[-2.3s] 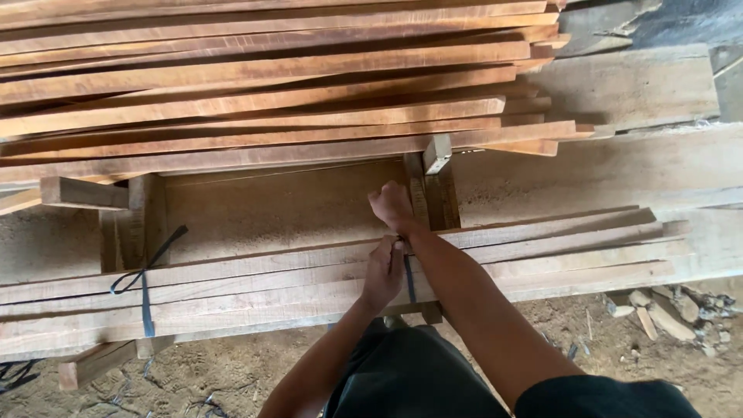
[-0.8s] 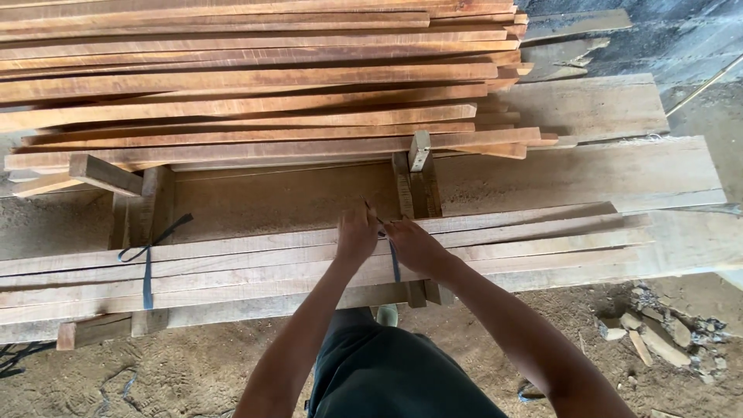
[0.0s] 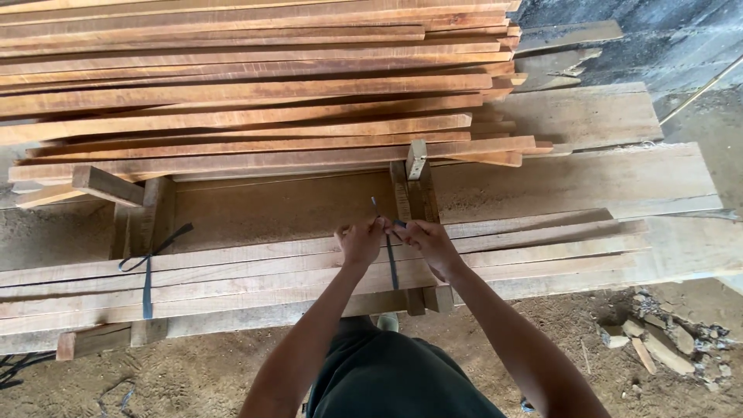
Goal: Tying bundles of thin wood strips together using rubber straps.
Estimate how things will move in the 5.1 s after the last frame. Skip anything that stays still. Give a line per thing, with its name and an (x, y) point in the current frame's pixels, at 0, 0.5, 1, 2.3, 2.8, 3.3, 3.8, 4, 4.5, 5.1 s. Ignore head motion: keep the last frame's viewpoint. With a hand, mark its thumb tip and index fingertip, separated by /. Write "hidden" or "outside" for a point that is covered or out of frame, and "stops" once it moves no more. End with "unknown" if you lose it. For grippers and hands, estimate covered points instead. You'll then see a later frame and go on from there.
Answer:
left hand: (384, 218)/(387, 230) (390, 231)/(386, 221) (391, 225)/(387, 228) (381, 241)/(371, 231) (380, 235)/(369, 241) (381, 237)/(380, 235) (390, 240)/(382, 232) (386, 235)/(382, 233) (382, 237)/(375, 237) (391, 238)/(382, 236)
right hand: (409, 226)/(405, 241) (398, 208)/(398, 228) (367, 179)/(374, 169) (391, 241)/(391, 231) (389, 235)/(392, 230) (389, 231)/(385, 235) (389, 224)/(386, 233) (389, 222)/(383, 231) (397, 212)/(397, 217) (401, 207)/(411, 215)

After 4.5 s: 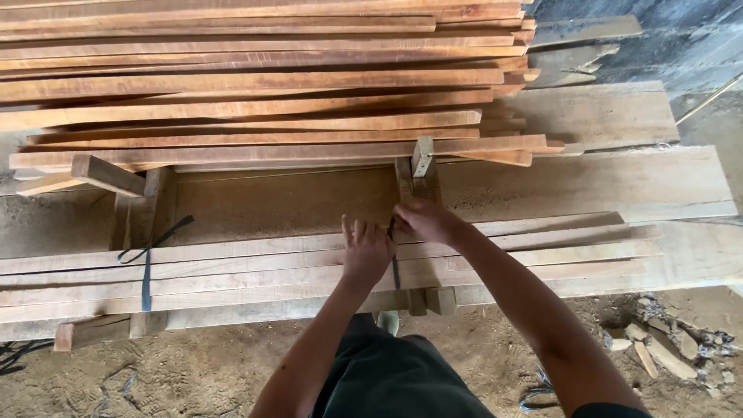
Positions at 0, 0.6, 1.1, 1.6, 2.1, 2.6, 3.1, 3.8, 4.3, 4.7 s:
bundle of pale wood strips: (276, 268) (276, 268) (276, 268) (276, 268) (278, 268) (282, 268) (278, 273) (257, 274) (249, 250) (233, 225)
black rubber strap: (392, 238) (393, 235) (394, 233) (395, 247) (398, 250) (402, 264) (398, 258) (392, 247) hidden hidden
left hand: (386, 238)/(380, 238) (396, 239)/(387, 237) (393, 237)/(387, 239) (390, 243)/(387, 245) (391, 245)/(389, 243) (350, 234)/(347, 231) (239, 258)/(222, 235) (203, 277)/(207, 248) (203, 275)/(217, 219) (197, 234)/(201, 186)
right hand: (402, 212)/(402, 218) (407, 208)/(417, 216) (387, 201)/(385, 206) (379, 202)/(388, 211) (388, 191)/(400, 190) (385, 199)/(392, 203) (368, 253)/(370, 221) (390, 282)/(373, 250) (394, 254)/(379, 224) (359, 244)/(368, 194)

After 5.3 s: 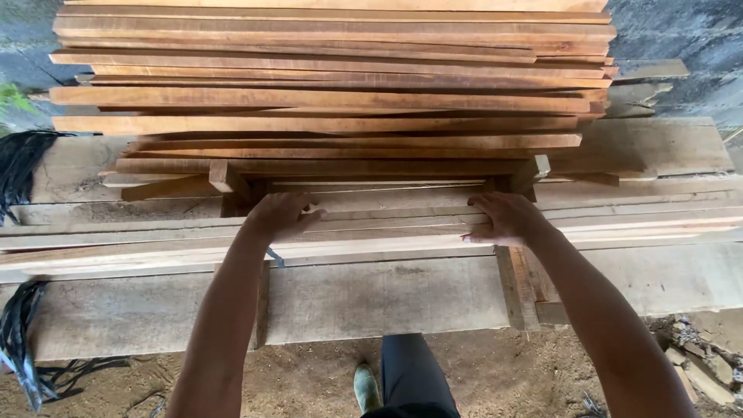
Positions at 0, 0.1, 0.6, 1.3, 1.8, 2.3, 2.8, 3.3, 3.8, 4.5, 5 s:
bundle of pale wood strips: (389, 230) (389, 232) (385, 228) (384, 236) (391, 236) (387, 237) (384, 239) (391, 243) (387, 240) (399, 244) (413, 257)
black rubber strap: hidden hidden (522, 220) hidden hidden hidden (495, 227) (495, 230) (488, 227) (484, 231) (484, 239)
left hand: (321, 217)/(316, 206) (327, 217)/(321, 212) (350, 244)/(355, 202) (328, 251)/(310, 219) (330, 253)/(315, 222) (437, 249)/(434, 205) (435, 248)/(431, 215) (446, 249)/(435, 217) (445, 246)/(438, 210) (545, 243)/(542, 205) (547, 248)/(541, 213)
right hand: (473, 240)/(472, 204) (455, 242)/(455, 202) (425, 245)/(420, 200) (461, 245)/(479, 210) (460, 246)/(482, 212) (454, 251)/(465, 212) (557, 252)/(553, 198) (588, 242)/(597, 204) (583, 238)/(600, 203) (586, 238)/(600, 204) (672, 244)/(656, 198)

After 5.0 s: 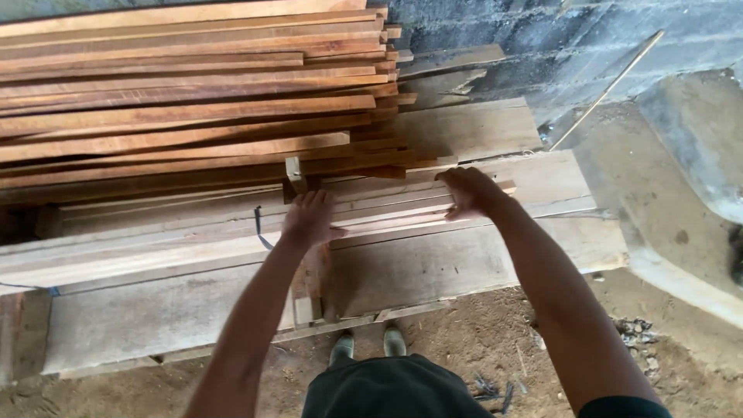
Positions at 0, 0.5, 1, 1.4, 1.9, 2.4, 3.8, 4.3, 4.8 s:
bundle of pale wood strips: (139, 250) (140, 243) (137, 245) (141, 239) (163, 233) (172, 234) (180, 231) (149, 238) (143, 241)
black rubber strap: (259, 228) (252, 229) (253, 228) (260, 224) (276, 222) (290, 220) hidden (251, 223) (235, 229)
left hand: (341, 233)/(331, 199) (368, 229)/(364, 193) (372, 229)/(369, 188) (374, 225)/(369, 187) (293, 236)/(290, 191) (216, 245)/(196, 213) (210, 245)/(205, 205) (80, 260)/(65, 226) (84, 263)/(53, 234)
right hand: (451, 221)/(439, 177) (451, 220)/(440, 182) (450, 217)/(438, 180) (381, 227)/(377, 189) (387, 224)/(386, 183) (292, 238)/(290, 194) (252, 242)/(264, 204) (146, 254)/(163, 219) (151, 258)/(166, 220)

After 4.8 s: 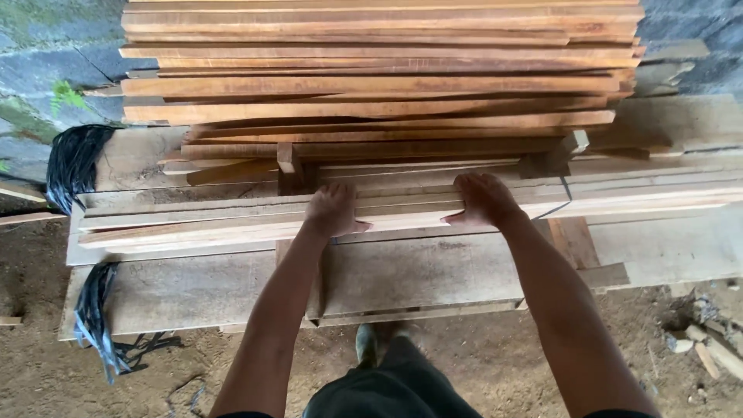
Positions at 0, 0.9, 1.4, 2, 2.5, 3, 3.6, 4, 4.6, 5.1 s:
bundle of pale wood strips: (435, 208) (432, 207) (418, 213) (380, 227) (377, 222) (377, 224) (367, 226) (367, 222) (380, 221) (374, 218)
black rubber strap: (568, 197) (561, 195) (529, 209) (456, 231) (454, 224) (451, 226) (428, 235) (424, 237) (440, 233) (444, 223)
left hand: (362, 227)/(352, 198) (362, 224)/(351, 193) (312, 233)/(302, 195) (186, 247)/(152, 213) (180, 250)/(156, 208) (80, 214)/(106, 199) (84, 226)/(101, 216) (89, 222)/(102, 212) (111, 222)/(121, 214) (79, 207)/(101, 198)
right hand: (449, 224)/(460, 190) (441, 222)/(449, 185) (343, 234)/(357, 198) (260, 244)/(279, 205) (265, 243)/(280, 208) (222, 244)/(254, 209) (155, 247)/(178, 215) (163, 245)/(185, 210) (158, 245)/(180, 212) (153, 246)/(181, 208)

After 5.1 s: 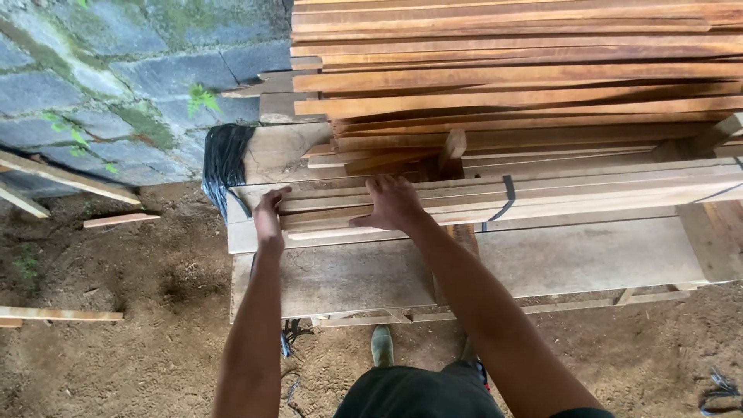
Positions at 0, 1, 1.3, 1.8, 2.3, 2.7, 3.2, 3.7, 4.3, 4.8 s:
bundle of pale wood strips: (609, 188) (625, 191) (632, 191) (633, 189) (626, 191) (613, 184) (620, 184) (625, 197) (633, 193) (602, 179)
black rubber strap: (731, 183) outside outside outside outside outside outside outside outside (727, 167)
left hand: (279, 189)/(290, 182) (492, 190)/(471, 183) (494, 190)/(473, 185) (501, 193)/(477, 184) (563, 212)/(552, 178) (571, 203)/(561, 164) (571, 206)/(571, 169) (574, 217)/(562, 186) (582, 204)/(575, 167) (553, 189)/(541, 160)
right hand: (352, 225)/(373, 189) (599, 209)/(615, 176) (597, 206)/(621, 174) (597, 205)/(622, 175) (599, 209)/(616, 177) (667, 198)/(662, 161) (664, 200)/(668, 167) (674, 210)/(678, 177) (674, 195)/(680, 159) (638, 181)/(659, 145)

